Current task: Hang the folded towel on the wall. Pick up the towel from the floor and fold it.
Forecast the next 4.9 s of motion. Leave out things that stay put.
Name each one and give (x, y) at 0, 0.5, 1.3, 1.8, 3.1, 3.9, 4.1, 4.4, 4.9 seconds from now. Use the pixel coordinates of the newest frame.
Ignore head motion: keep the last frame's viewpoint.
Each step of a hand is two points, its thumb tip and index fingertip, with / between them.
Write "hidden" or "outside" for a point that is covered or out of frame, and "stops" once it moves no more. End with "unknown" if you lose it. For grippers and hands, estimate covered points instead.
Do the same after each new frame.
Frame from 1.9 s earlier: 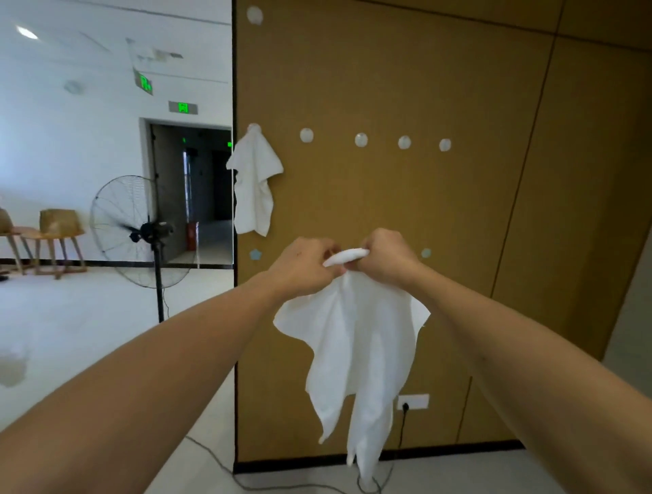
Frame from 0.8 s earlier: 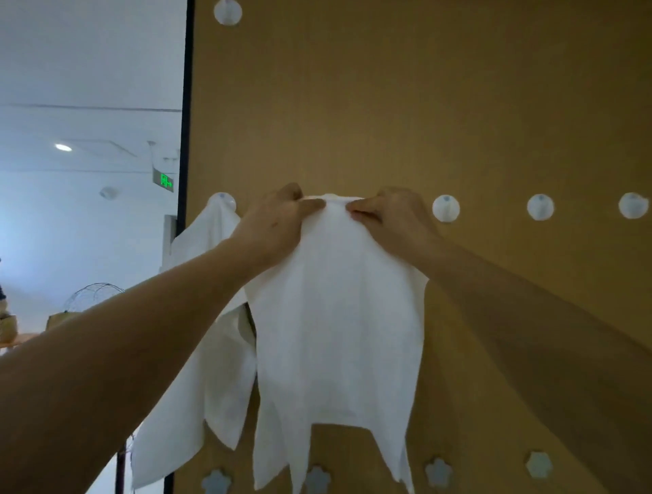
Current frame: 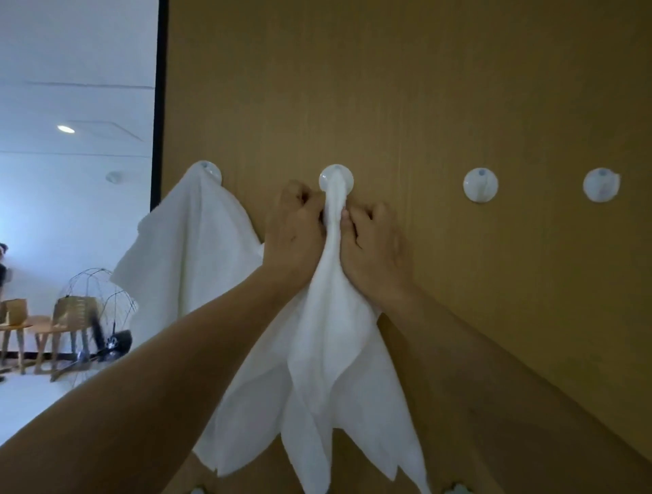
white towel: (328, 346) (259, 359) outside hidden hidden hidden hidden hidden hidden
left hand: (330, 208)/(319, 225) (292, 263)/(304, 279) unknown
right hand: (347, 215)/(348, 235) (345, 290)/(344, 309) unknown

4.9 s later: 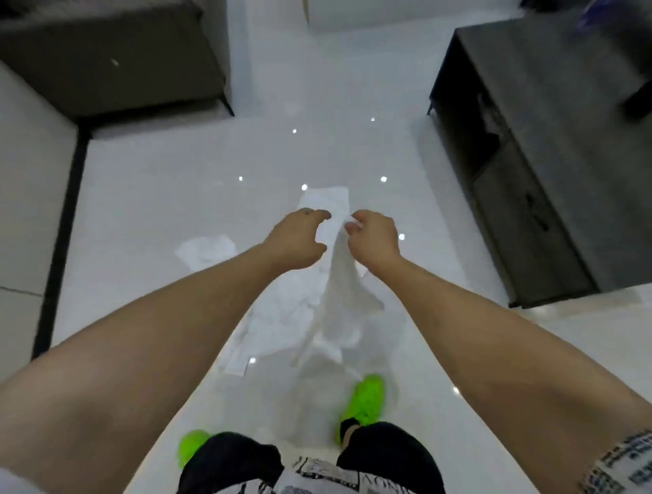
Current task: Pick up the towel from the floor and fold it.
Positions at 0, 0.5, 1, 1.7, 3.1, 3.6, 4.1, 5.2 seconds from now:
white towel: (338, 300) (619, 149) outside outside outside outside outside (622, 161)
left hand: (322, 243)/(326, 210) outside outside outside outside outside outside (627, 193)/(614, 194)
right hand: (354, 223)/(351, 231) outside outside outside outside outside outside outside

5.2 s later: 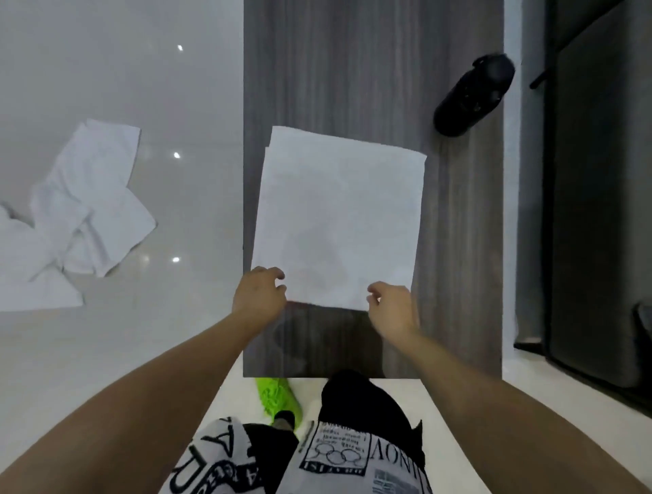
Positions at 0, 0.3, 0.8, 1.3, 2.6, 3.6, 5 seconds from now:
white towel: (338, 219) (338, 219) (332, 226) (318, 272) (280, 256) (321, 314) (305, 361)
left hand: (280, 282)/(281, 274) (284, 290)/(268, 270) (255, 286)/(254, 294) (234, 332)/(239, 325) outside (211, 347)/(215, 336) (231, 427)/(227, 420)
right hand: (373, 295)/(371, 287) (348, 294)/(357, 281) (388, 292)/(390, 303) (387, 347)/(388, 341) (526, 263)/(550, 230) (451, 344)/(451, 328) (323, 384)/(329, 370)

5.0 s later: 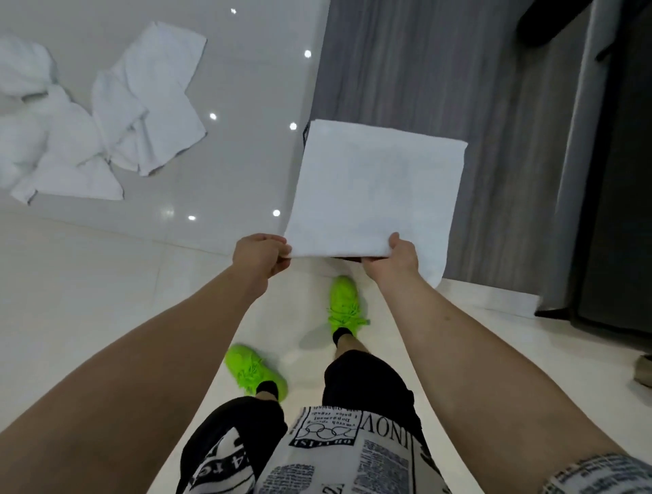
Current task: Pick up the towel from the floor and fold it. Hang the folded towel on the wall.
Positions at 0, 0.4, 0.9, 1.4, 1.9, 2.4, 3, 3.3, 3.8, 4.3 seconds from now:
white towel: (375, 194) (142, 243) hidden hidden hidden hidden hidden hidden hidden hidden
left hand: (289, 252)/(286, 244) (28, 218)/(47, 211) unknown
right hand: (382, 229)/(386, 226) (179, 172)/(199, 157) unknown

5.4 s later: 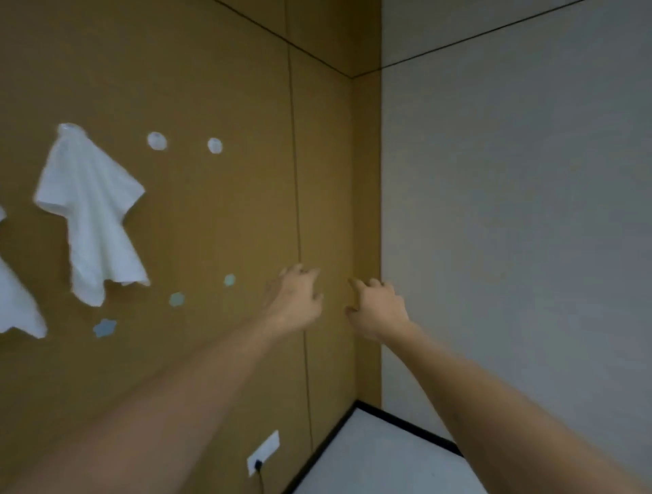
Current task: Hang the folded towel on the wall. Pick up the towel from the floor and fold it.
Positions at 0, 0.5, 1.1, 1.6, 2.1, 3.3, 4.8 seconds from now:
left hand: (320, 293)/(316, 266) outside unknown
right hand: (345, 306)/(352, 277) outside unknown

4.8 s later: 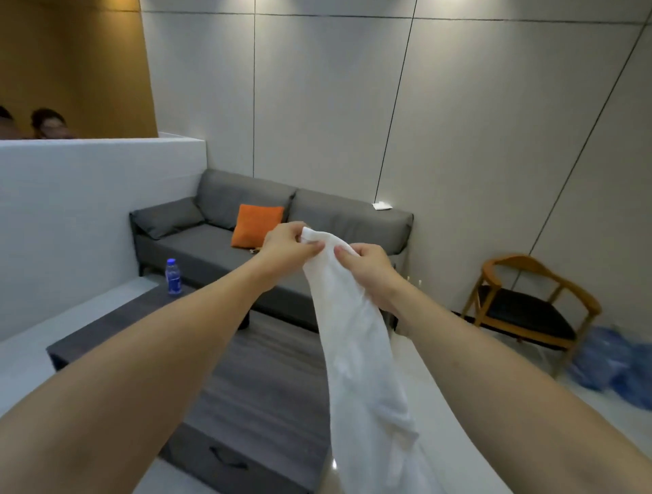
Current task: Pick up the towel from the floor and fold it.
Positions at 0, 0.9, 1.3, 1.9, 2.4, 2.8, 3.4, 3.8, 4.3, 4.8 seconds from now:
white towel: (367, 372) (306, 242) (247, 256) (194, 242) (228, 259) (289, 337) (306, 374) (281, 381) (274, 396) (272, 398)
left hand: (321, 243)/(316, 246) (291, 153)/(291, 159) (204, 161)/(198, 163) (126, 154)/(123, 156) (198, 239)/(199, 242) (298, 363)/(301, 362) (284, 391)/(287, 392) (234, 394)/(222, 401) (293, 437)/(283, 444) (300, 450)/(299, 465)
right hand: (336, 247)/(339, 269) (349, 201)/(349, 207) (293, 176)/(293, 181) (230, 157)/(227, 162) (278, 216)/(275, 220) (336, 305)/(333, 308) (320, 320)/(320, 324) (276, 322)/(273, 321) (317, 384)/(315, 385) (320, 376)/(322, 376)

